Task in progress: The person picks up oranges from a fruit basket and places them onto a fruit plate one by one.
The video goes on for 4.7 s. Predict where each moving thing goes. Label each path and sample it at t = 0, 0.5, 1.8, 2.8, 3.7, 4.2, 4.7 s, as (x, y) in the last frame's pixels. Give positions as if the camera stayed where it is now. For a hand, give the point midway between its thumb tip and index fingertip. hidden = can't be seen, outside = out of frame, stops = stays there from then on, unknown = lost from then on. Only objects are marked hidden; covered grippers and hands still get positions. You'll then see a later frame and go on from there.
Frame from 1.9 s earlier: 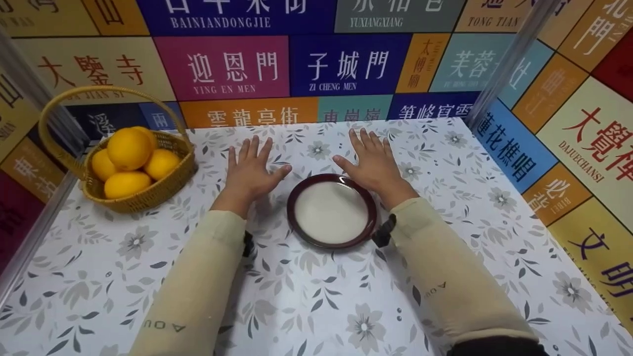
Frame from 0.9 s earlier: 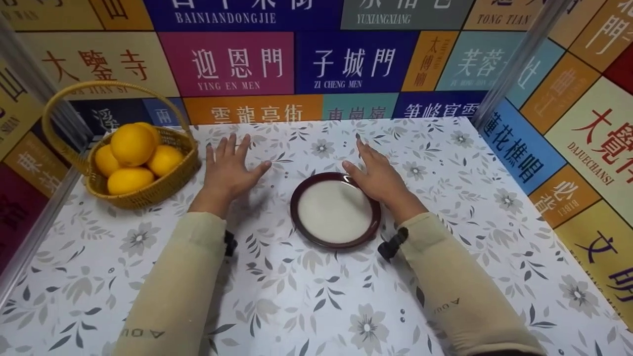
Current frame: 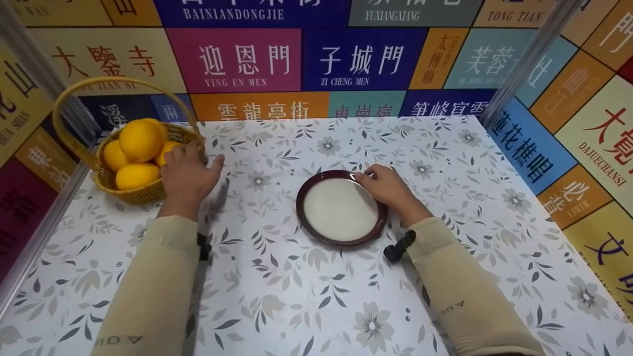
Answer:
yellow wicker basket with handle: (146, 164) (148, 164) (158, 168) (177, 174) (193, 178) (204, 181) (217, 184)
orange: (140, 140) (140, 140) (151, 145) (173, 150) (189, 155) (202, 157) (215, 161)
orange: (137, 177) (137, 177) (147, 182) (169, 188) (183, 192) (196, 196) (207, 199)
orange: (171, 155) (171, 155) (182, 160) (202, 165) (217, 169) (229, 172) (241, 175)
left hand: (217, 146) (198, 159) (204, 163) (224, 167) (242, 173) (253, 176) (266, 182)

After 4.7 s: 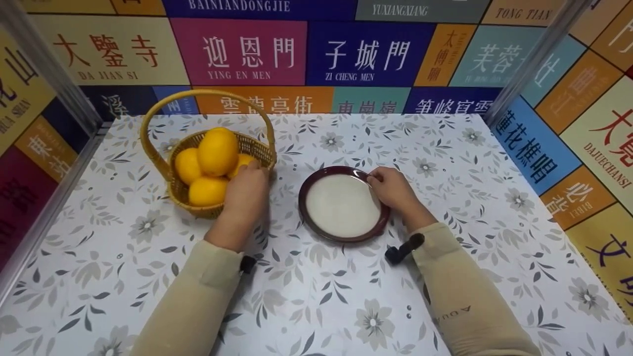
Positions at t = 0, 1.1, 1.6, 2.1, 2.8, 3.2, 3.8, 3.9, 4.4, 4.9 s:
yellow wicker basket with handle: (220, 177) (232, 179) stops
orange: (218, 153) (232, 156) (232, 155) (231, 151) (231, 150) (234, 150) (250, 153) (256, 153) (283, 158) (312, 161)
orange: (244, 168) (256, 172) stops
left hand: (269, 176) (287, 182) (280, 153) (248, 134) (245, 141) (248, 141) (266, 142) (272, 143) (299, 148) (329, 153)

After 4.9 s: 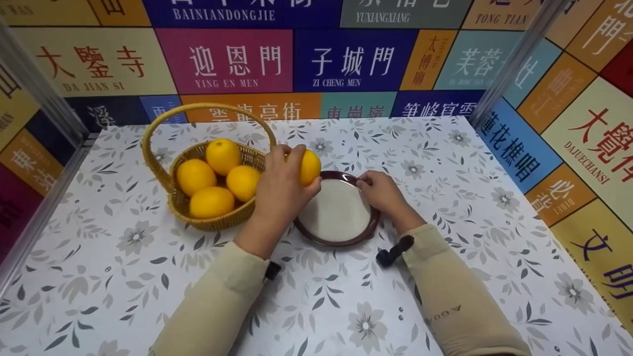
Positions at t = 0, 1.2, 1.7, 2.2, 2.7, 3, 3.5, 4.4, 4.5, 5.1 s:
orange: (301, 167) (312, 187) (309, 189) (308, 190) (311, 192) (314, 196) (324, 216) stops
left hand: (317, 158) (329, 181) (326, 183) (326, 183) (328, 183) (327, 183) (300, 173) (231, 175) (229, 179) (232, 189)

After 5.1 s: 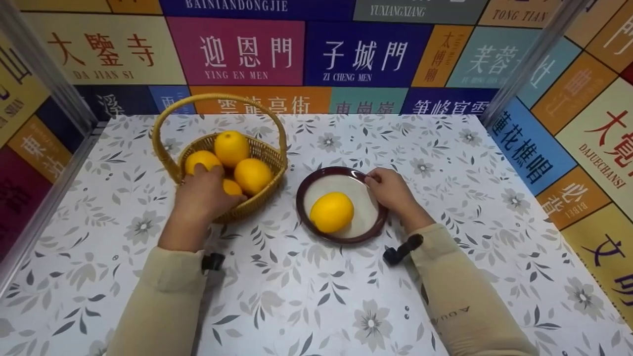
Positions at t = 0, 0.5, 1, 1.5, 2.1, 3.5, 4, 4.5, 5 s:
orange: (222, 192) (222, 191) (221, 191) (220, 189) (223, 180) (256, 165) (286, 168) (309, 176) (315, 179)
left hand: (240, 181) (240, 182) (238, 182) (236, 183) (236, 172) (272, 157) (302, 161) (324, 169) (331, 173)

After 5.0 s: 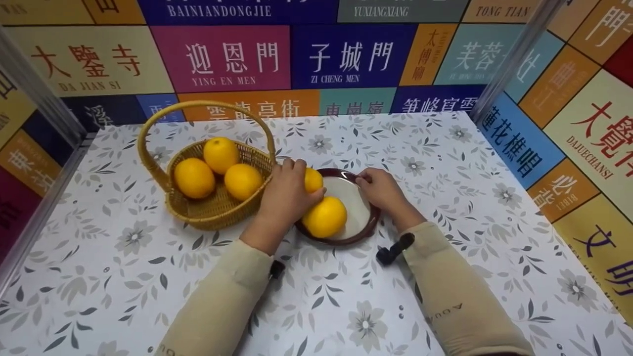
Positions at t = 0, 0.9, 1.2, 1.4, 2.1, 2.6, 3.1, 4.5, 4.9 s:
left hand: (321, 176) (326, 180) (326, 180) (327, 180) (324, 177) (312, 161) (285, 156) (256, 163) (256, 163)

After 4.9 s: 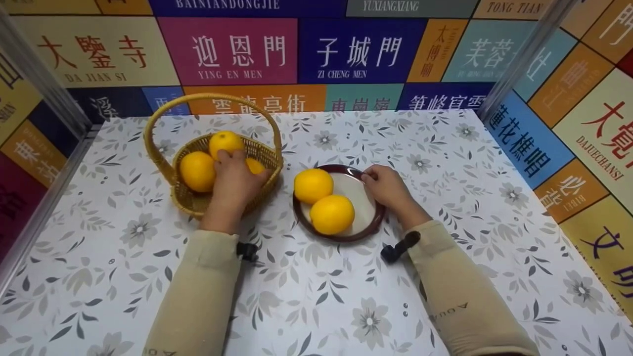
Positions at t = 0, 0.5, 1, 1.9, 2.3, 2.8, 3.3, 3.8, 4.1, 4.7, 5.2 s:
orange: (247, 171) (248, 171) (247, 161) (283, 157) (308, 156) (336, 157) (350, 163) (350, 169) (350, 174) stops
left hand: (262, 157) (260, 160) (261, 151) (298, 148) (322, 148) (351, 150) (367, 158) (370, 164) (369, 171) stops

